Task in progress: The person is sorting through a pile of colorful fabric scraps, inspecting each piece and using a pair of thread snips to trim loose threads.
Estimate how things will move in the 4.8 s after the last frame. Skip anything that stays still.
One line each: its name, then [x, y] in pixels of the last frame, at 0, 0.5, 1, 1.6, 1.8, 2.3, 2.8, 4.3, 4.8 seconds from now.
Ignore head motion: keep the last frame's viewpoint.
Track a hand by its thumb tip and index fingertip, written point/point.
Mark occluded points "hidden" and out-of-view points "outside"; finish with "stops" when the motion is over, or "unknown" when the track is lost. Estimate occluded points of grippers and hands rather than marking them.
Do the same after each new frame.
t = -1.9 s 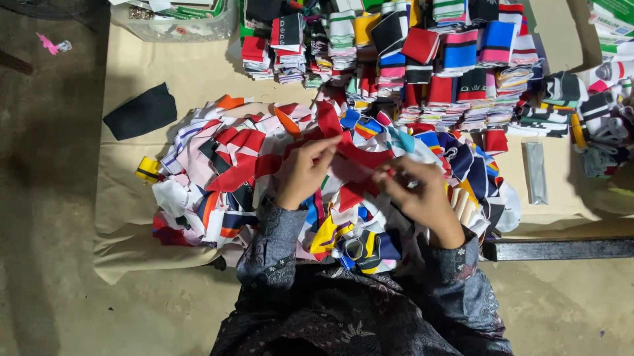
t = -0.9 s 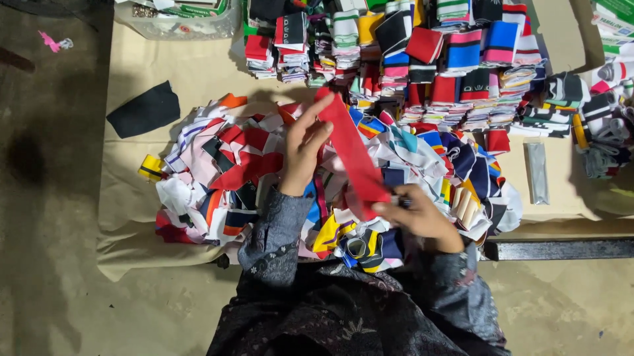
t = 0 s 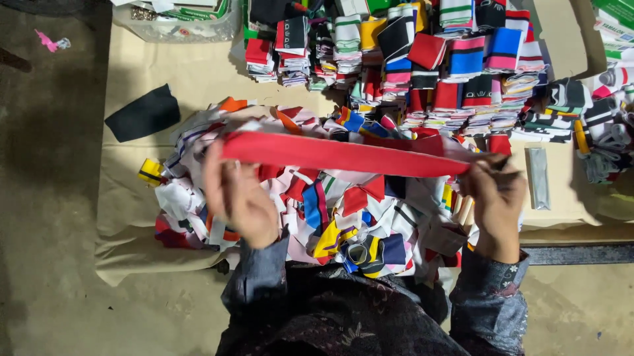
red and white fabric strip: [347, 156] [360, 179] [355, 170] [347, 163] [338, 153] [327, 130] [325, 127] [326, 131] [325, 132]
dark thread snips: [501, 174] [464, 176] [385, 188] [440, 167] [461, 159] [340, 111] [343, 122] [342, 115] [341, 129]
left hand: [235, 172]/[215, 149] [340, 180]/[327, 132] [344, 168]/[348, 149] [339, 126]/[340, 104] [315, 104]/[313, 85] [316, 108]/[316, 94] [316, 110]/[315, 93] [319, 112]/[321, 101] [323, 114]/[325, 107]
right hand: [475, 168]/[471, 177] [434, 175]/[433, 168] [357, 187]/[364, 178] [368, 195]/[367, 198] [441, 144]/[443, 142] [348, 111]/[333, 112] [345, 112]/[333, 114] [345, 97]/[334, 112] [337, 112]/[327, 118]

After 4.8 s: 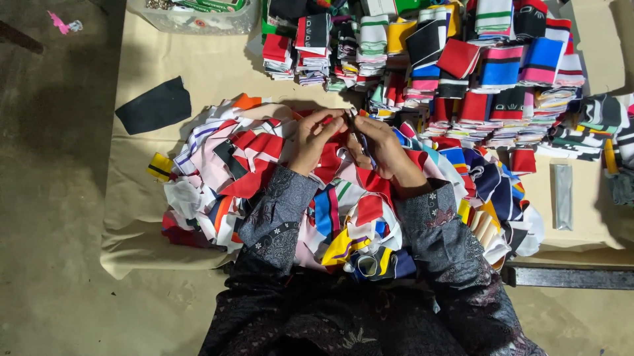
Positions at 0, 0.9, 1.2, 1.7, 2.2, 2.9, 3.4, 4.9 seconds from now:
dark thread snips: [360, 136] [359, 152] [360, 152] [357, 150] [356, 146] hidden hidden hidden
left hand: [342, 119]/[344, 112] [344, 123]/[345, 128] [341, 125]/[342, 133] [342, 123]/[347, 126] [327, 115]/[332, 106] [320, 108]/[328, 103] [335, 117]/[333, 100] [343, 126]/[341, 104]
right hand: [357, 118]/[345, 123] [350, 130]/[336, 134] [351, 128]/[341, 146] [347, 128]/[339, 137] [350, 124]/[345, 134] [350, 124]/[345, 136] stops

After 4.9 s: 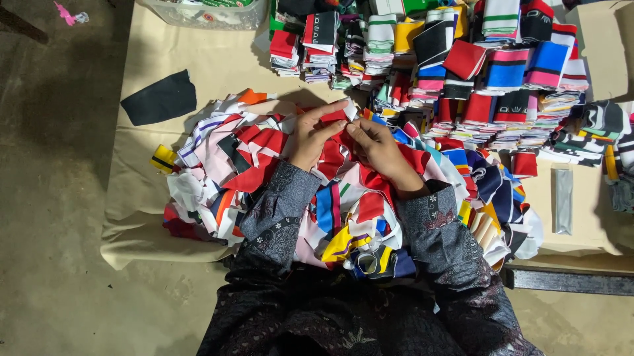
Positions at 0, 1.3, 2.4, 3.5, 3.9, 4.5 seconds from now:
left hand: [348, 123]/[346, 102] [349, 129]/[350, 101] [338, 113]/[338, 96] [346, 121]/[343, 95] stops

